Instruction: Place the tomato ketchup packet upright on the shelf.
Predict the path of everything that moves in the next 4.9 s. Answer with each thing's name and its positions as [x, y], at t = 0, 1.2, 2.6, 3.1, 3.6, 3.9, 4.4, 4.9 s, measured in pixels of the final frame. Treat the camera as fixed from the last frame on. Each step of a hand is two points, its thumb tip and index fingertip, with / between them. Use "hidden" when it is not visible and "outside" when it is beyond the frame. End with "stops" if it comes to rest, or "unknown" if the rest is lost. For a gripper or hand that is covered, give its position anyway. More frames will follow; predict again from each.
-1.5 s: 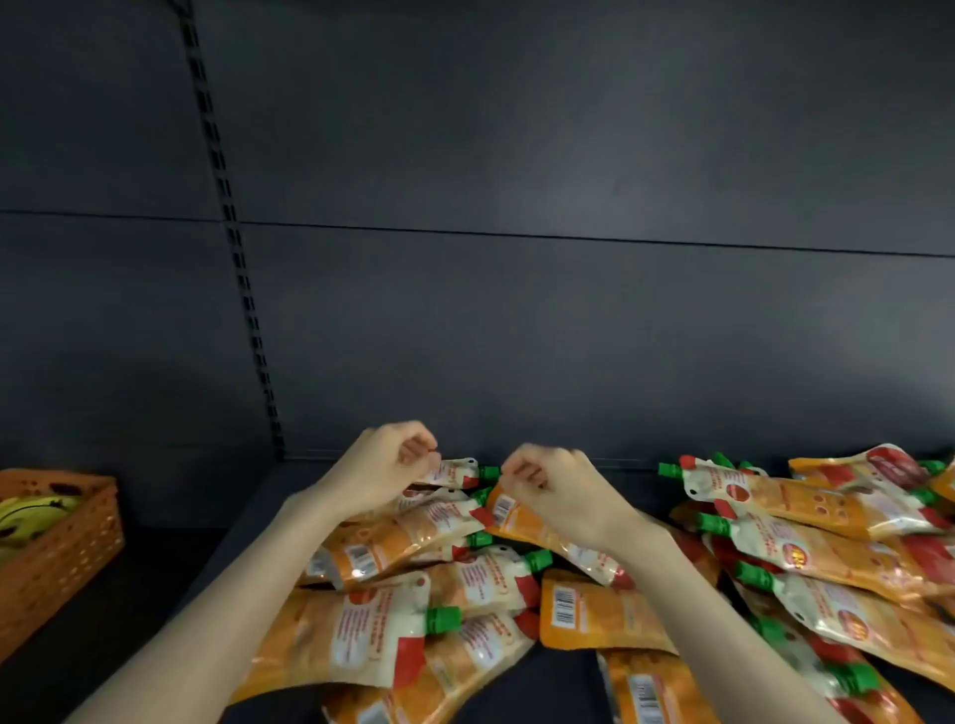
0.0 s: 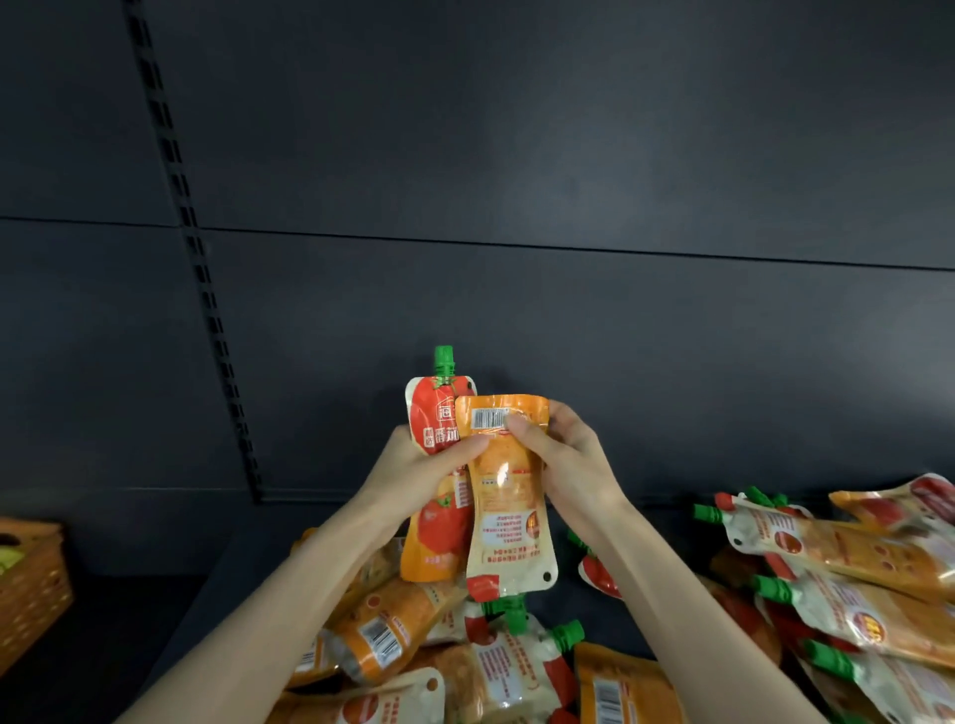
ketchup pouch with green cap: [440, 478] [394, 474] [424, 479] [420, 500] stops
ketchup pouch with green cap: [507, 493] [518, 435] [533, 479] [542, 494] stops
ketchup pouch with green cap: [410, 615] [410, 615] [410, 615] [410, 615] [434, 607] [484, 582] [525, 584] [550, 601]
ketchup pouch with green cap: hidden hidden [383, 573] [383, 573] [382, 587] [382, 594] [381, 607] [385, 582]
left hand: [488, 435]/[489, 424] [427, 408]/[426, 407] [443, 495]/[441, 468] [418, 526]/[385, 494] [428, 598]/[410, 571] [406, 550]/[402, 529] [399, 613]/[383, 560] [397, 537]/[408, 475]
right hand: [507, 417]/[509, 409] [558, 371]/[534, 361] [522, 480]/[536, 439] [541, 503]/[563, 479] [499, 567]/[529, 526] [532, 524]/[530, 516] [545, 500]/[535, 498] [539, 500]/[537, 481]

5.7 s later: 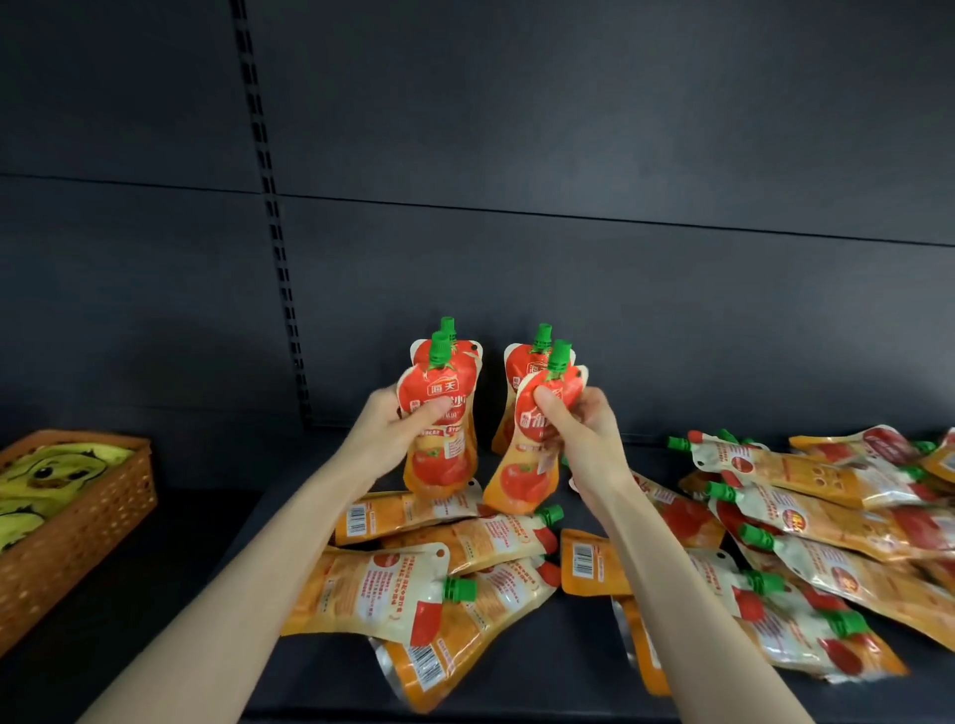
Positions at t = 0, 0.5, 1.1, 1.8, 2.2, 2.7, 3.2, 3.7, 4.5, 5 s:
ketchup pouch with green cap: [536, 440] [530, 430] [524, 431] [525, 391] stops
ketchup pouch with green cap: [439, 425] [431, 421] [433, 425] [425, 390] stops
ketchup pouch with green cap: [406, 512] [406, 512] [406, 512] [431, 511] [434, 510] [438, 477] [439, 478] [437, 477] [439, 482] [462, 527]
ketchup pouch with green cap: [475, 542] [475, 542] [475, 542] [475, 542] [481, 541] [489, 514] [517, 482] [535, 471] [532, 479] [586, 533]
left hand: [449, 400]/[452, 383] [438, 425]/[436, 391] [438, 429]/[438, 394] [458, 521]/[444, 484] [449, 509]/[450, 482] [425, 465]/[433, 453] [422, 436]/[441, 442] [464, 465]/[443, 419] [447, 498]/[412, 451] [463, 671]/[423, 581]
right hand: [535, 388]/[550, 386] [523, 397]/[549, 395] [518, 396]/[545, 395] [498, 521]/[521, 497] [501, 546]/[520, 506] [538, 514]/[532, 447] [503, 428]/[523, 403] [523, 414]/[545, 402] [537, 481]/[562, 447] [502, 651]/[501, 581]

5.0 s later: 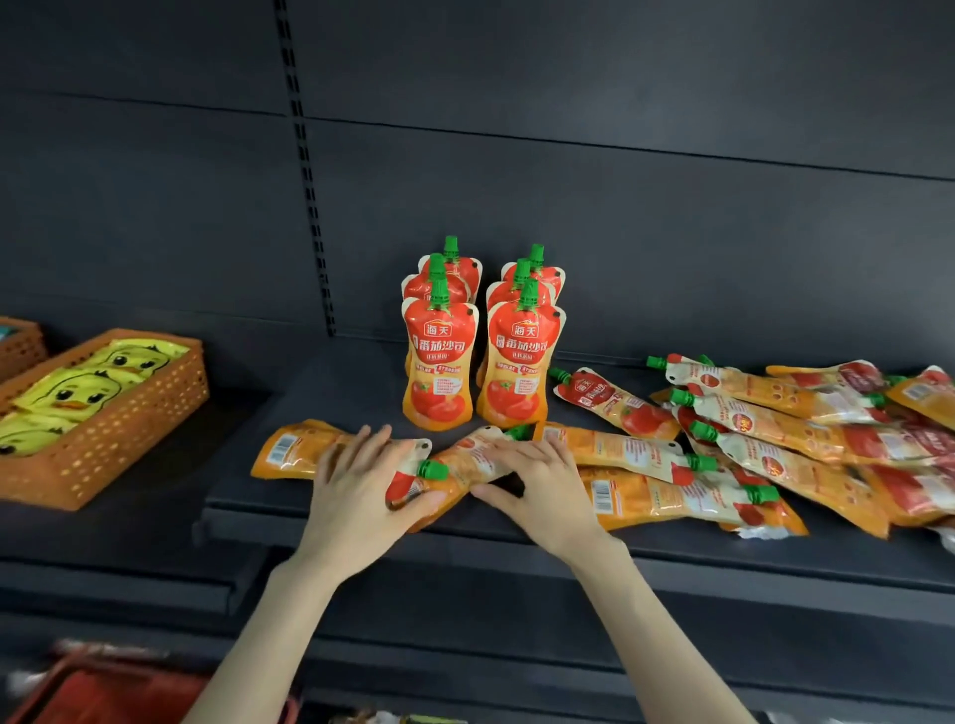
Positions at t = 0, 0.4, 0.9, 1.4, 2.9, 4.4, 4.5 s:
ketchup pouch with green cap: [340, 457] [340, 484] [354, 442] [428, 426] [404, 401] hidden hidden
ketchup pouch with green cap: [460, 470] [447, 493] [428, 478] [497, 444] [494, 405] [472, 408] [472, 408]
ketchup pouch with green cap: [740, 388] [740, 388] [740, 388] [740, 388] [740, 388] [719, 373] [734, 359]
left hand: [440, 491]/[417, 440] [419, 524]/[405, 467] [393, 418]/[403, 420] [482, 446]/[484, 401] [423, 436]/[396, 394] [693, 358]/[675, 353] [705, 335]/[695, 336]
right hand: [472, 484]/[480, 447] [471, 499]/[470, 471] [432, 436]/[456, 421] [504, 394]/[532, 366] [490, 419]/[513, 382] [733, 371]/[726, 362] [738, 376]/[728, 352]

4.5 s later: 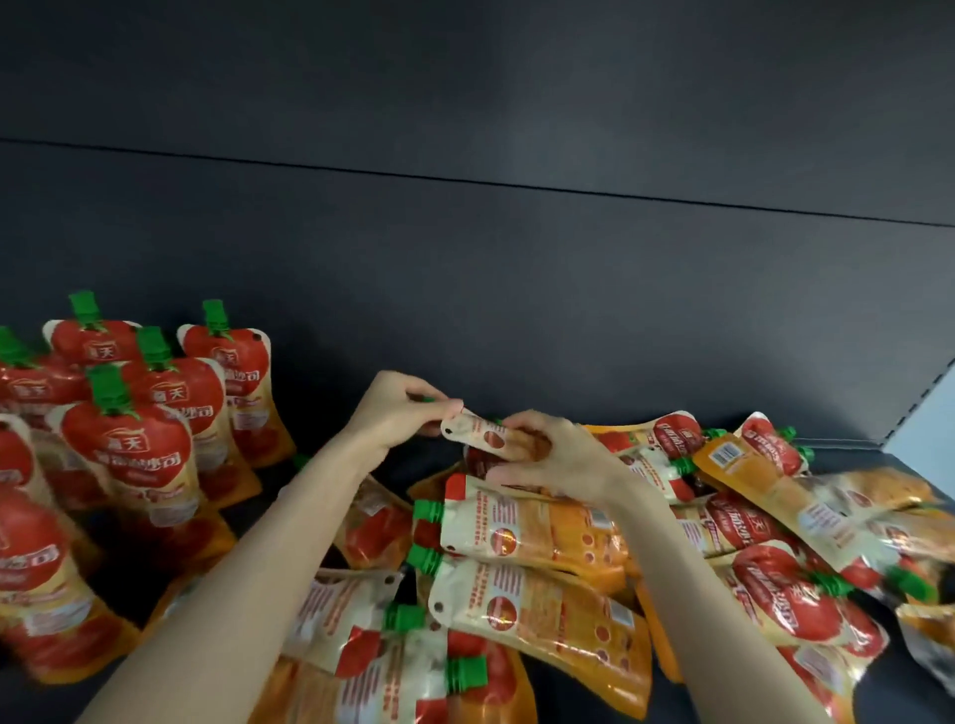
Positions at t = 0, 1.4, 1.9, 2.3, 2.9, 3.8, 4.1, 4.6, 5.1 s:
ketchup pouch with green cap: [492, 437] [371, 385] [374, 390] [381, 395] [375, 378] stops
ketchup pouch with green cap: hidden [442, 383] [460, 398] [464, 397] [466, 388] stops
ketchup pouch with green cap: [370, 522] [370, 522] [370, 522] [370, 522] [370, 522] [360, 512] [357, 488] [315, 448] [309, 460]
ketchup pouch with green cap: [533, 530] [533, 530] [533, 530] [533, 530] [518, 524] [523, 516] [520, 511] [442, 430] [399, 443]
left hand: [463, 405]/[455, 406] [373, 349]/[367, 339] [393, 401]/[376, 370] [399, 411]/[382, 372] [396, 468]/[353, 435] [382, 489]/[289, 451] [360, 471]/[292, 421] [327, 419]/[307, 397] [309, 414]/[300, 395]
right hand: [487, 466]/[496, 425] [449, 374]/[451, 360] [461, 409]/[463, 385] [462, 408]/[475, 372] [473, 478]/[491, 454] [462, 513]/[492, 471] [467, 504]/[500, 464] [436, 368]/[481, 378] [355, 384]/[362, 352]

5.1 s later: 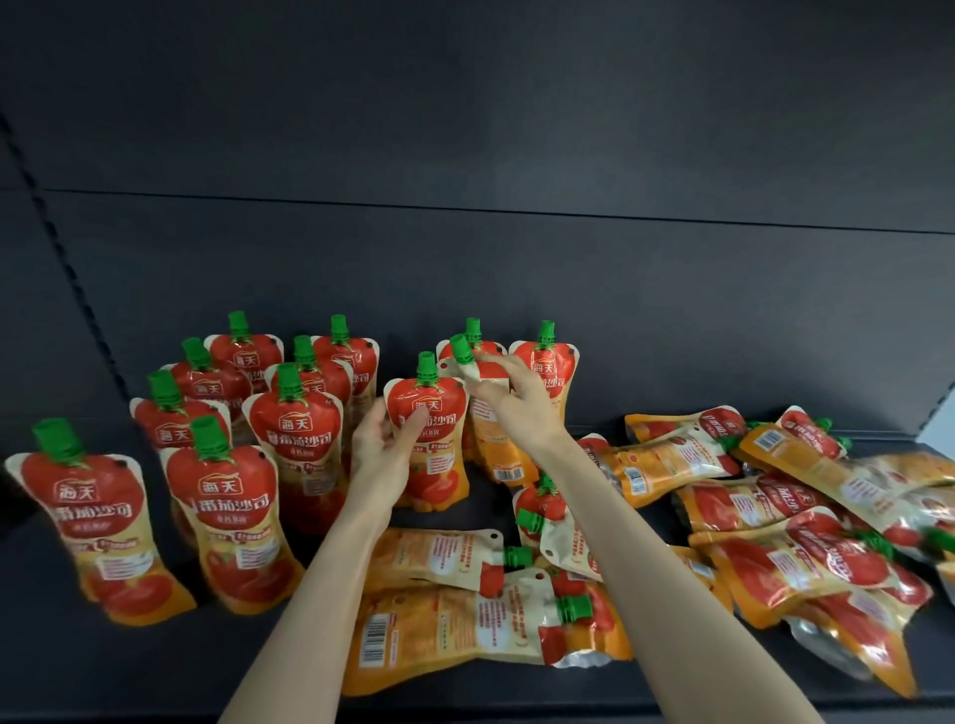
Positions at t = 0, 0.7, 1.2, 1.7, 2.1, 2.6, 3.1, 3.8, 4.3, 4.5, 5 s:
ketchup pouch with green cap: [428, 440] [416, 445] [414, 442] [418, 433] [417, 437] [415, 423] stops
ketchup pouch with green cap: [500, 425] [484, 453] [485, 439] [501, 437] [493, 443] [498, 432] stops
ketchup pouch with green cap: [579, 600] [579, 600] [579, 600] [579, 600] [579, 600] [579, 600] [579, 600] [589, 588] [592, 572] [601, 559] [639, 478]
ketchup pouch with green cap: [585, 455] [585, 455] [585, 455] [585, 455] [585, 455] [585, 455] [585, 455] [592, 466] [602, 444] [628, 422] [728, 413]
ketchup pouch with green cap: [612, 555] [612, 555] [612, 555] [612, 555] [612, 555] [612, 555] [612, 555] [644, 581] [647, 584] [651, 582] [659, 567]
left hand: [429, 403]/[420, 388] [408, 409]/[394, 394] [403, 403]/[392, 391] [400, 384]/[383, 373] [421, 414]/[386, 391] [445, 463]/[421, 440] [587, 499]/[534, 502] [604, 508]/[564, 488] [603, 492]/[579, 476] [606, 486]/[588, 469] [636, 453]/[614, 421]
right hand: [464, 378]/[463, 353] [477, 368]/[465, 363] [480, 370]/[499, 366] [502, 391]/[506, 369] [489, 408]/[508, 377] [552, 432]/[557, 417] [597, 472]/[591, 471] [592, 457]/[610, 444] [610, 438]/[623, 419] [628, 403]/[630, 389] [675, 368]/[696, 349]

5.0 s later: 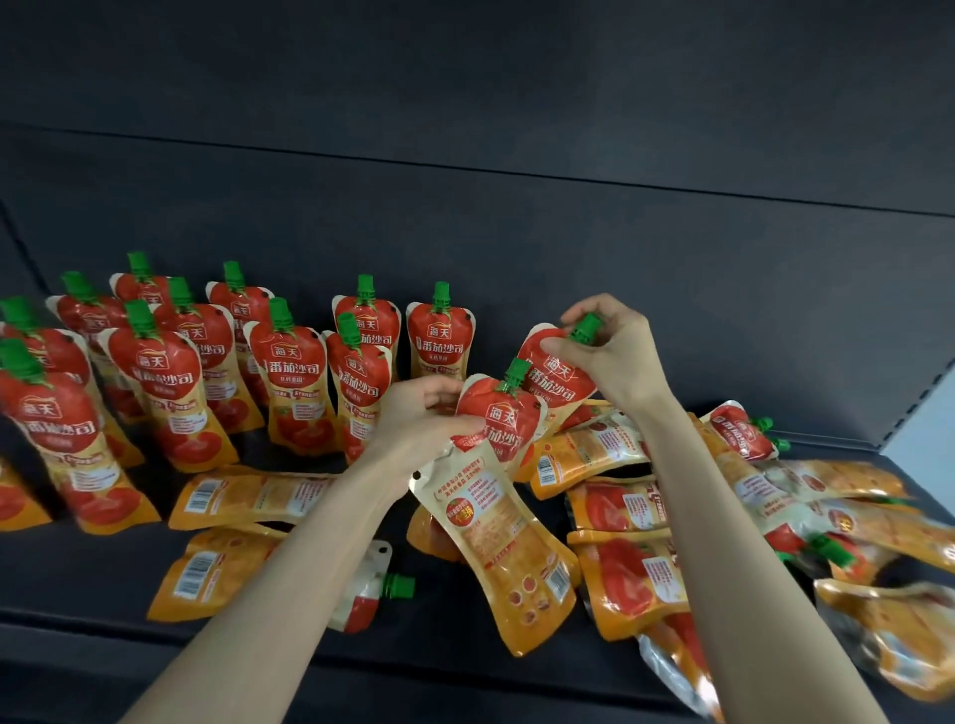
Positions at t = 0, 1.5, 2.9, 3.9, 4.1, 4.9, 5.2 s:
ketchup pouch with green cap: [480, 448] [347, 411] [276, 418] [293, 423] [292, 421] [282, 429] [282, 429]
ketchup pouch with green cap: [549, 385] [456, 417] [391, 437] [383, 437] [376, 437] stops
ketchup pouch with green cap: [497, 542] [495, 579] stops
left hand: [487, 423]/[478, 389] [361, 395]/[343, 353] [294, 430]/[286, 384] [298, 447]/[301, 400] [287, 453]/[272, 409] [287, 619]/[292, 512] [318, 590]/[297, 519]
right hand: [540, 338]/[562, 319] [469, 411]/[478, 380] [386, 446]/[408, 401] [379, 448]/[405, 413] [374, 453]/[413, 422] [377, 605]/[417, 545] [383, 598]/[408, 577]

